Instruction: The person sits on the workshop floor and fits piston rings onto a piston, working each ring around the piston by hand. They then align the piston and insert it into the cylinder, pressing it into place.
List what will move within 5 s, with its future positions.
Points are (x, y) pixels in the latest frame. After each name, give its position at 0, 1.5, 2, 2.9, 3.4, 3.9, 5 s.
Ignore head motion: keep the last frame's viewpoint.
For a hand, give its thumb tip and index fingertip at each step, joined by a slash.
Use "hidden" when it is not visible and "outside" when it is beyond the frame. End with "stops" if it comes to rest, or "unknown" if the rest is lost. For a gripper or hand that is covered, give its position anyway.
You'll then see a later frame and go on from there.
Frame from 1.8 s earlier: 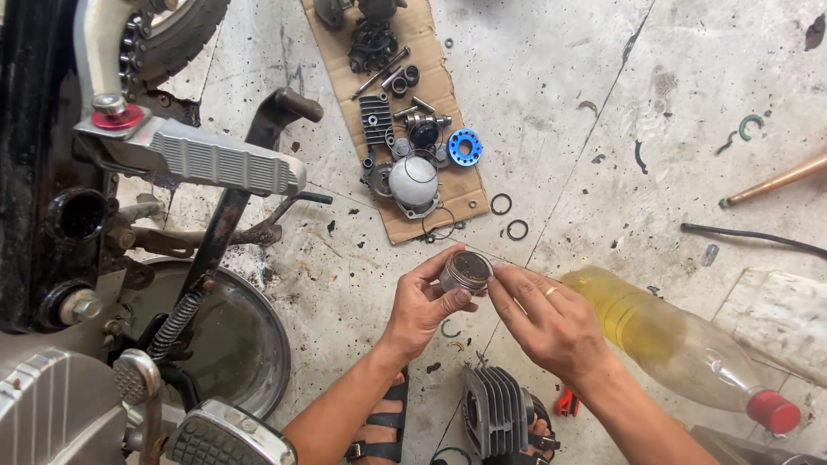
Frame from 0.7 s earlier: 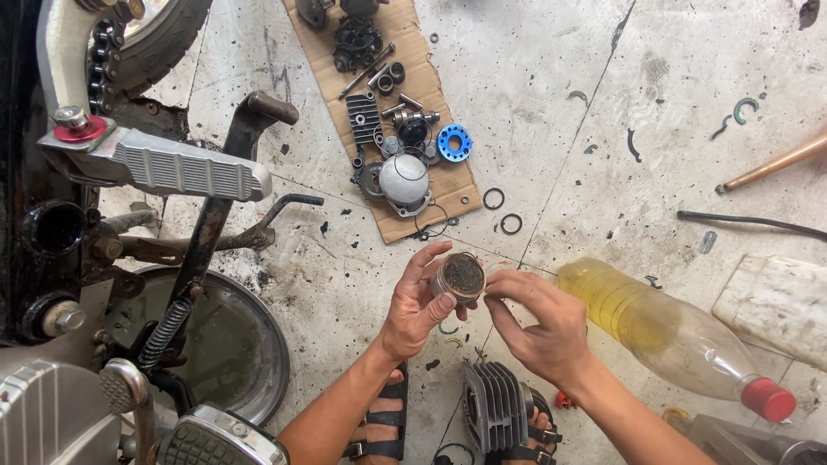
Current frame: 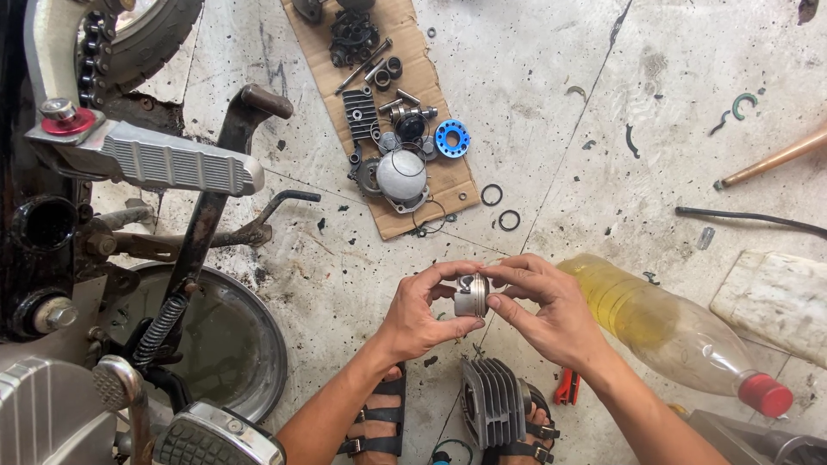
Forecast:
metal piston with dark crown: (470, 296) (443, 273) (396, 250) (396, 246) (420, 248) (452, 269) (464, 274)
thin steel piston ring: (407, 161) (407, 161) (407, 161) (424, 183) (434, 240) (467, 262) (464, 269)
left hand: (487, 327)/(476, 270) (451, 286)/(443, 249) (402, 255)/(388, 235) (395, 252)/(393, 223) (425, 265)/(410, 228) (449, 289)/(443, 241) (454, 285)/(457, 243)
right hand: (490, 299)/(482, 269) (465, 292)/(463, 257) (462, 198)/(459, 189) (450, 183)/(445, 172) (462, 252)/(459, 237) (469, 289)/(471, 273) (477, 298)/(485, 274)

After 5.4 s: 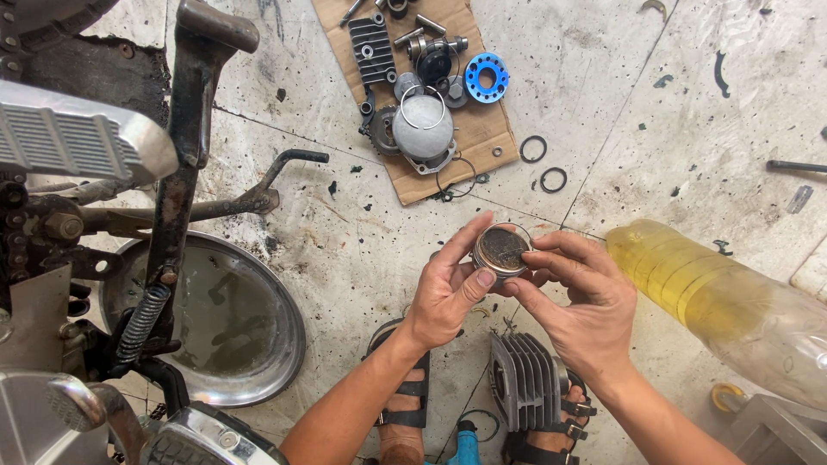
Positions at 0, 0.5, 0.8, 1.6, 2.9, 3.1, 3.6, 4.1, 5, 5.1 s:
metal piston with dark crown: (501, 252) (495, 252) (492, 253) (491, 257) (495, 277) (496, 277) (492, 284) (490, 289) (488, 298) (494, 291)
thin steel piston ring: (503, 249) (496, 251) (493, 252) (492, 254) (498, 272) (499, 272) (496, 278) (494, 281) (491, 292) (497, 285)
left hand: (490, 269)/(488, 212) (488, 273)/(483, 223) (487, 271)/(480, 223) (491, 274)/(478, 227) (469, 265)/(512, 261) (469, 263)/(512, 257) (461, 270)/(511, 256) (453, 274)/(511, 257) (451, 287)/(508, 259) (458, 281)/(505, 260)
right hand: (511, 280)/(531, 252) (510, 278)/(524, 257) (511, 277)/(522, 256) (506, 278)/(514, 254) (534, 275)/(523, 262) (532, 275)/(529, 284) (529, 276)/(533, 286) (531, 280)/(540, 305) stops

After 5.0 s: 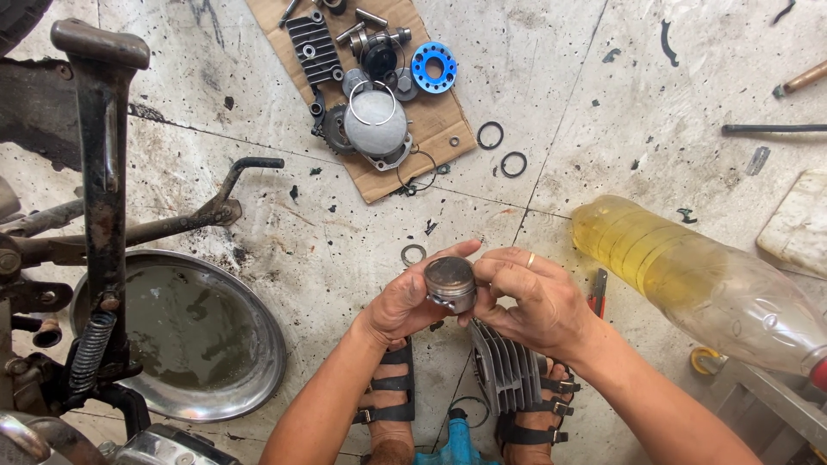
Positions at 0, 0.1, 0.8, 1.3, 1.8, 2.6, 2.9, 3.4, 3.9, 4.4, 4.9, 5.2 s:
metal piston with dark crown: (450, 283) (455, 276) (453, 278) (453, 271) (438, 265) (446, 260) (447, 262) (445, 264) stops
thin steel piston ring: (450, 276) (456, 269) (454, 270) (454, 265) (439, 260) (447, 257) (448, 259) stops
left hand: (413, 275)/(473, 242) (421, 268)/(470, 244) (438, 290)/(465, 248) (442, 280)/(467, 241) (444, 286)/(461, 232) (461, 288)/(453, 229) (460, 288)/(452, 229) (459, 291)/(457, 236) (455, 292)/(459, 243) (456, 292)/(457, 239) (456, 292)/(446, 239) (450, 290)/(447, 243)
right hand: (484, 269)/(497, 290) (488, 265)/(496, 287) (485, 266)/(497, 290) (481, 268)/(495, 287) (476, 271)/(474, 259) (476, 271)/(469, 257) (479, 274)/(476, 268) (477, 275)/(474, 272) (474, 279)/(470, 277) (476, 282)/(468, 269) stops

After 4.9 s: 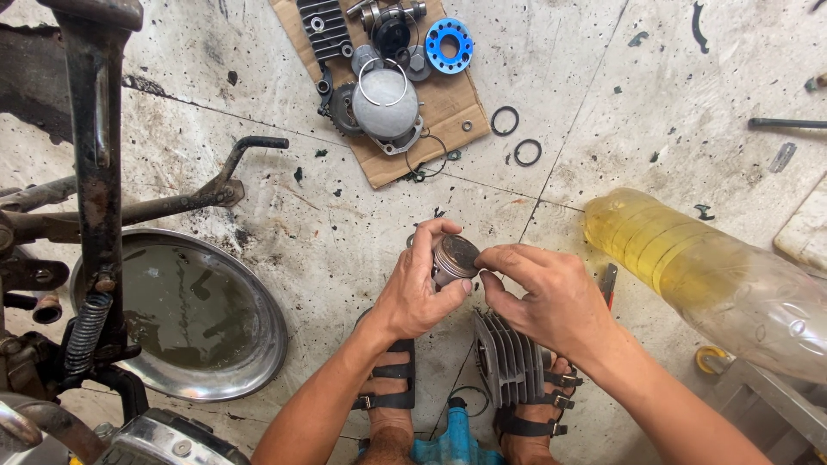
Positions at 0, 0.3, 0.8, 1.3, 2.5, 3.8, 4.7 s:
left hand: (466, 287)/(457, 232) (460, 284)/(458, 236) (440, 277)/(470, 233) (452, 277)/(468, 221) (459, 274)/(464, 226) (450, 288)/(465, 228) (462, 296)/(457, 220)
right hand: (491, 274)/(475, 263) (489, 274)/(475, 265) (492, 279)/(481, 274) (494, 278)/(479, 278) (487, 275)/(480, 278) (487, 282)/(478, 285) (494, 289)/(511, 248)

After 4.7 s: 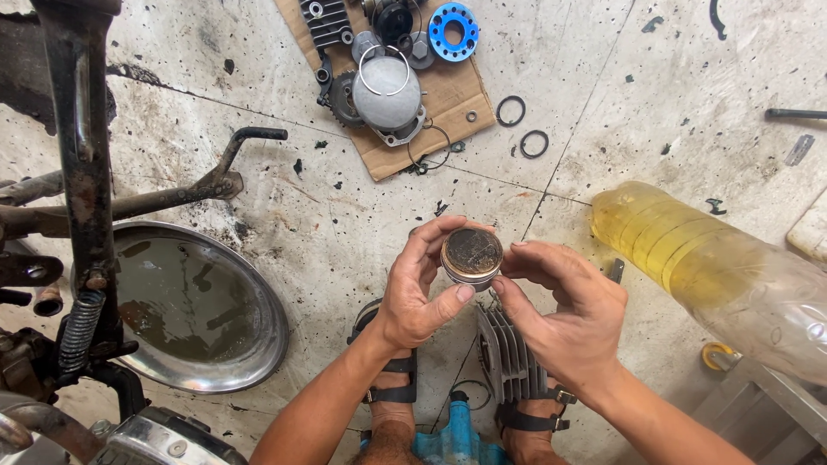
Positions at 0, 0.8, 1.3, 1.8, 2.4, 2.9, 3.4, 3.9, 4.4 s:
thin steel piston ring: (472, 254) (478, 247) (481, 247) (483, 247) (482, 254) (484, 256) stops
left hand: (465, 296)/(461, 218) (490, 279)/(463, 208) (500, 286)/(468, 211) (489, 275)/(469, 209) (486, 280)/(469, 217) (491, 283)/(476, 219) (490, 287)/(478, 226) stops
right hand: (498, 288)/(515, 247) (504, 269)/(502, 237) (507, 272)/(504, 235) (505, 272)/(507, 236) (515, 274)/(504, 255) (513, 277)/(507, 256) (516, 285)/(511, 265) stops

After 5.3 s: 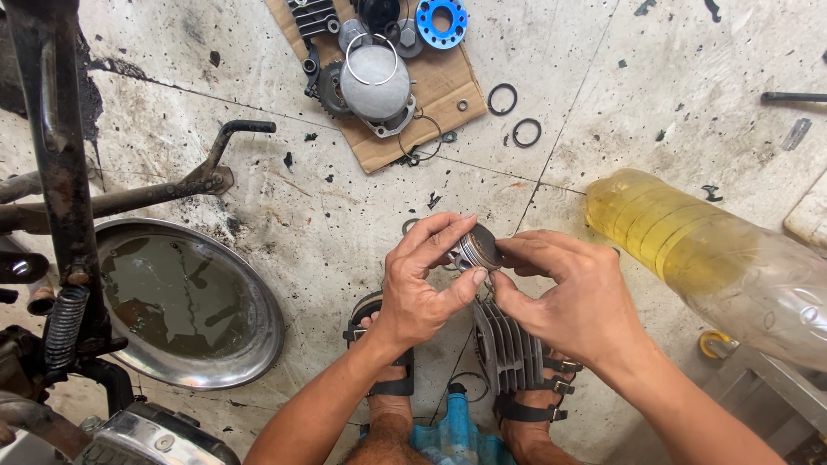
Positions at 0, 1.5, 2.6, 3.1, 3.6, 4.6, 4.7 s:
metal piston with dark crown: (477, 249) (466, 252) (404, 213) (390, 213) (406, 217) (475, 233) (477, 233)
thin steel piston ring: hidden hidden hidden (391, 17) (404, 158) (479, 231) (481, 230)
left hand: (484, 273)/(470, 215) (456, 267)/(453, 212) (401, 220)/(396, 187) (377, 221)/(379, 188) (393, 235)/(402, 188) (465, 262)/(462, 206) (467, 263)/(464, 207)
right hand: (502, 274)/(499, 246) (505, 265)/(499, 242) (425, 160)/(423, 142) (416, 5)/outside (437, 166)/(426, 150) (503, 268)/(499, 247) (506, 267)/(501, 246)

